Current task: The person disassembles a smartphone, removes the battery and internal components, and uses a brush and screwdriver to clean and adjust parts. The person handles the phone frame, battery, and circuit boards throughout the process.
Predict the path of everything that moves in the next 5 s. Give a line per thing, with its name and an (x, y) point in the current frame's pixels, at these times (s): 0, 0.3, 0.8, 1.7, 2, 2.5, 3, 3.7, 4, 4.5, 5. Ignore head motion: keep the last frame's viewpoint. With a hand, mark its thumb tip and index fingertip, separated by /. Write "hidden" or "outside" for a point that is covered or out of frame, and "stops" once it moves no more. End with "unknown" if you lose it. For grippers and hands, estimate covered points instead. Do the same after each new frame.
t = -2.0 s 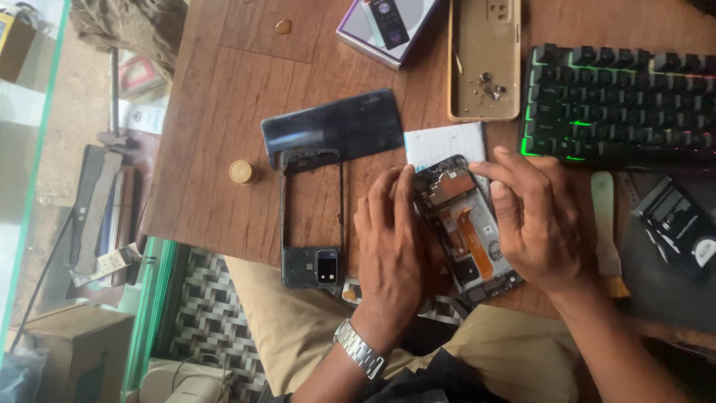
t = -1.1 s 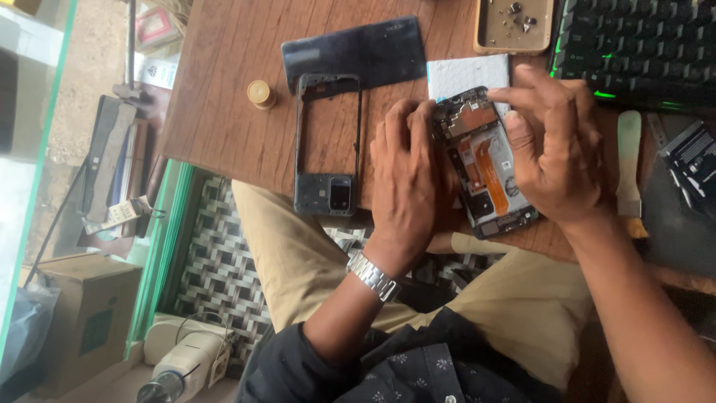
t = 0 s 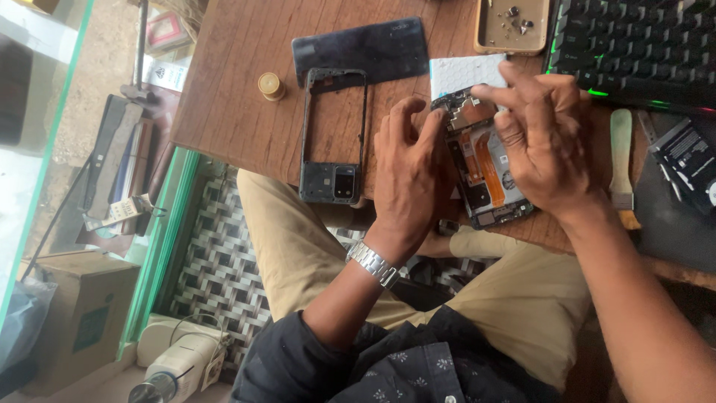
open smartphone chassis with orange flex cable: (482, 158) (481, 155) (482, 156) (483, 149) (486, 148) (488, 145) (491, 135) (492, 132) (477, 138) (456, 150) (464, 146)
circuit board with copper shield: (465, 110) (465, 106) (465, 108) (467, 98) (472, 97) (473, 94) (476, 84) (477, 77) (462, 83) (440, 95) (447, 92)
left hand: (441, 154)/(441, 108) (440, 156)/(444, 109) (442, 141)/(432, 88) (439, 128)/(434, 79) (442, 130)/(438, 78) (445, 134)/(444, 72) (447, 143)/(444, 60) (449, 132)/(447, 52) (433, 141)/(431, 61) (413, 148)/(406, 75) (417, 143)/(413, 70)
right hand: (497, 112)/(503, 65) (498, 102)/(505, 64) (494, 117)/(501, 91) (486, 111)/(494, 87) (490, 110)/(500, 88) (492, 106)/(497, 85) (492, 96)/(495, 72) (489, 82)/(498, 65) (474, 88)/(485, 73) (458, 101)/(464, 84) (471, 92)/(470, 79)

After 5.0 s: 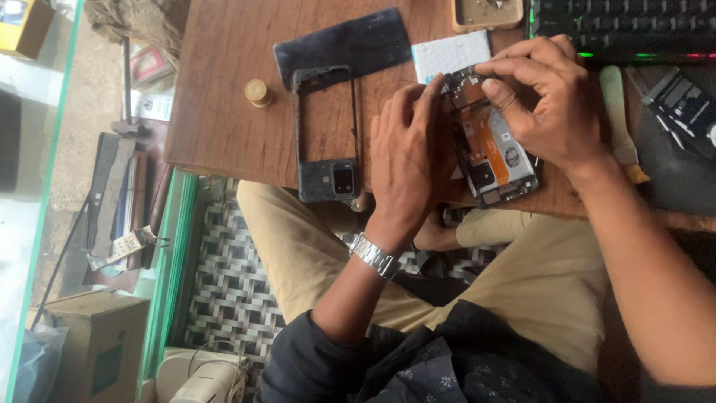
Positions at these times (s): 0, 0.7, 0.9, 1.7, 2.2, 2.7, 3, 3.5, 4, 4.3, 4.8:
open smartphone chassis with orange flex cable: (490, 137) (488, 130) (486, 129) (493, 127) (494, 127) (496, 127) (496, 127) (495, 125) (502, 120) stops
circuit board with copper shield: (468, 88) (475, 76) (475, 73) (485, 78) (499, 73) (504, 73) (504, 73) (501, 73) (512, 42) stops
left hand: (443, 140)/(436, 71) (447, 119)/(443, 55) (447, 116)/(444, 53) (467, 73)/(449, 54) (479, 63)/(464, 59) (481, 64)/(464, 61) (486, 75)/(466, 58) (487, 94)/(467, 62) (464, 91)/(459, 53) (431, 91)/(429, 59) (464, 53)/(455, 18)
right hand: (489, 86)/(488, 74) (497, 70)/(492, 61) (497, 69)/(494, 60) (539, 47)/(523, 32) (560, 39)/(543, 24) (556, 40)/(543, 27) (560, 41)/(545, 25) (558, 45)/(545, 25) (569, 41)/(556, 21) (581, 33)/(568, 8) outside

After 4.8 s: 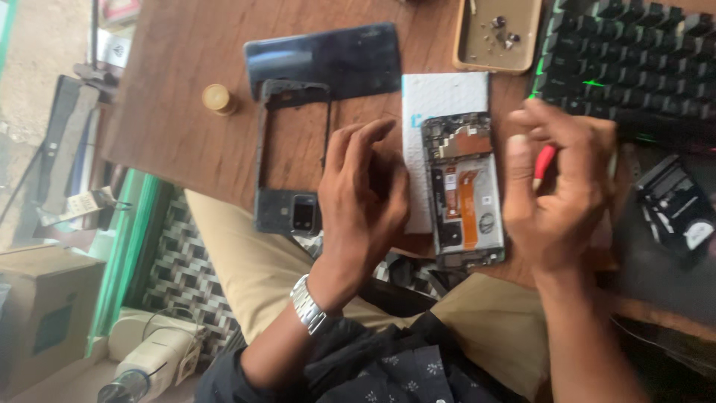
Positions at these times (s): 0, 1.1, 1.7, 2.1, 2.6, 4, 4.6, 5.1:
open smartphone chassis with orange flex cable: (463, 190) (509, 169) (517, 163) (515, 164) (514, 163) (511, 174) (511, 175) (499, 179)
circuit board with copper shield: (458, 138) (458, 138) (458, 138) (458, 138) (458, 138) (458, 138) (477, 163) (478, 158)
tiny black camera module: hidden hidden (455, 138) (452, 135) hidden (438, 122) stops
left hand: (396, 168)/(389, 129) (439, 188)/(427, 125) (446, 181)/(433, 121) (445, 180)/(432, 119) (447, 179)/(435, 124) (455, 193)/(439, 135) (452, 191)/(427, 129) (446, 197)/(428, 137)
right hand: (518, 137)/(525, 120) (471, 138)/(479, 123) (480, 135)/(481, 122) (480, 130)/(472, 121) (473, 110)/(479, 98) (504, 168)/(505, 120) (512, 161)/(520, 135) (516, 148)/(523, 125)

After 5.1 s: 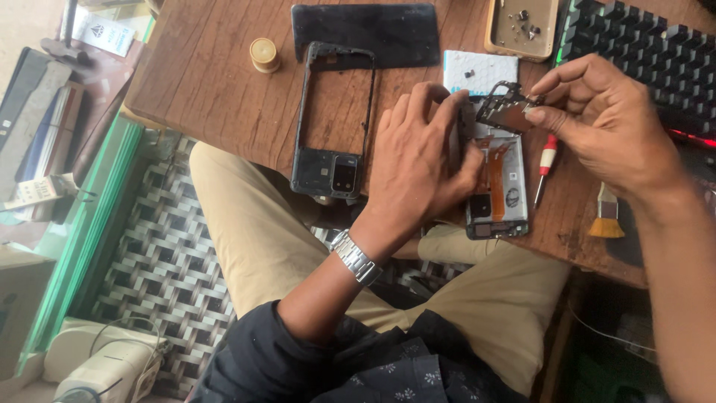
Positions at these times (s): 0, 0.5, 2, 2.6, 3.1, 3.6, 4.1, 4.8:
circuit board with copper shield: (507, 110) (515, 107) (540, 142) (520, 127) (505, 108) (517, 112) (516, 111) (511, 109)
left hand: (472, 150)/(459, 89) (489, 154)/(463, 126) (492, 196)/(487, 179) (490, 198)/(486, 176) (495, 197)/(488, 176) stops
right hand: (531, 113)/(539, 90) (540, 114)/(544, 100) (565, 134)/(563, 130) (547, 131)/(550, 116) (544, 114)/(555, 99) (554, 112)/(565, 99) (550, 111)/(563, 98) (543, 105)/(556, 92)

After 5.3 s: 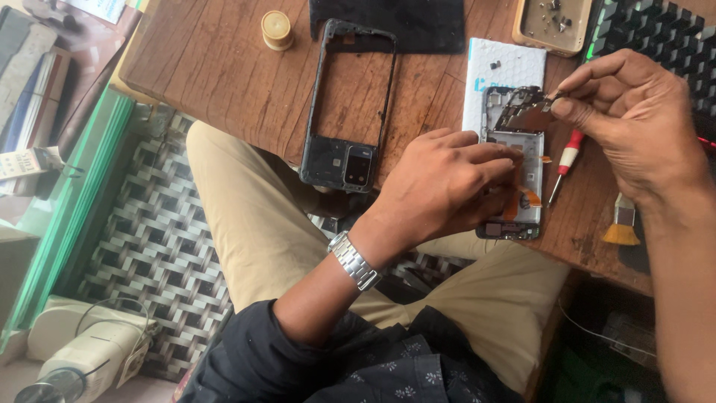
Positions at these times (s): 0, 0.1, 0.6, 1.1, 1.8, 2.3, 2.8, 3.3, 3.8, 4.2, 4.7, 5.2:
left hand: (508, 196)/(503, 175) (509, 196)/(504, 173) (510, 195)/(505, 172) (512, 197)/(511, 170) (514, 196)/(514, 167) (517, 191)/(512, 162) (517, 192)/(512, 165) (516, 193)/(513, 174) (518, 189)/(511, 172) (514, 194)/(511, 175) (511, 196)/(509, 164) (514, 198)/(506, 171)
right hand: (553, 103)/(566, 86) (557, 106)/(568, 87) (560, 106)/(566, 88) (561, 108)/(565, 92) (555, 140)/(564, 97) (552, 134)/(562, 92) (555, 136)/(562, 95) (550, 141)/(557, 99) (549, 138)/(557, 96) (542, 133)/(551, 96) (592, 130)/(574, 109) (581, 142)/(562, 121)

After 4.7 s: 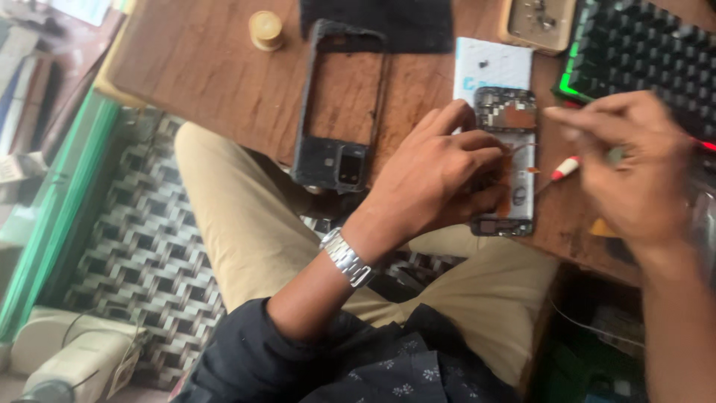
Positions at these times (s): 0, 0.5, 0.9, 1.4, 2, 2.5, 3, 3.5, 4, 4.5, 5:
open smartphone chassis with orange flex cable: (505, 161) (504, 165) (502, 167) (500, 168) (491, 172) (497, 181) (500, 187) (507, 184) stops
circuit board with copper shield: (507, 110) (507, 110) (502, 115) (500, 116) (488, 120) (478, 128) (475, 139) (481, 140) stops
left hand: (499, 193)/(495, 162) (501, 195)/(493, 168) (501, 195)/(490, 170) (498, 199)/(487, 174) (478, 150)/(477, 109) (469, 164)/(464, 142) (468, 178)/(486, 131) (473, 179)/(488, 128) (478, 180)/(497, 135) (483, 174)/(495, 137) (480, 179)/(489, 149)
right hand: (574, 127)/(557, 107) (564, 139)/(546, 118) (561, 145)/(535, 127) (550, 141)/(554, 120) (508, 151)/(517, 130) (510, 156)/(499, 133) (519, 161)/(499, 141) (513, 160)/(506, 137) (516, 157)/(500, 140) (516, 158)/(502, 140) (519, 159)/(506, 143)

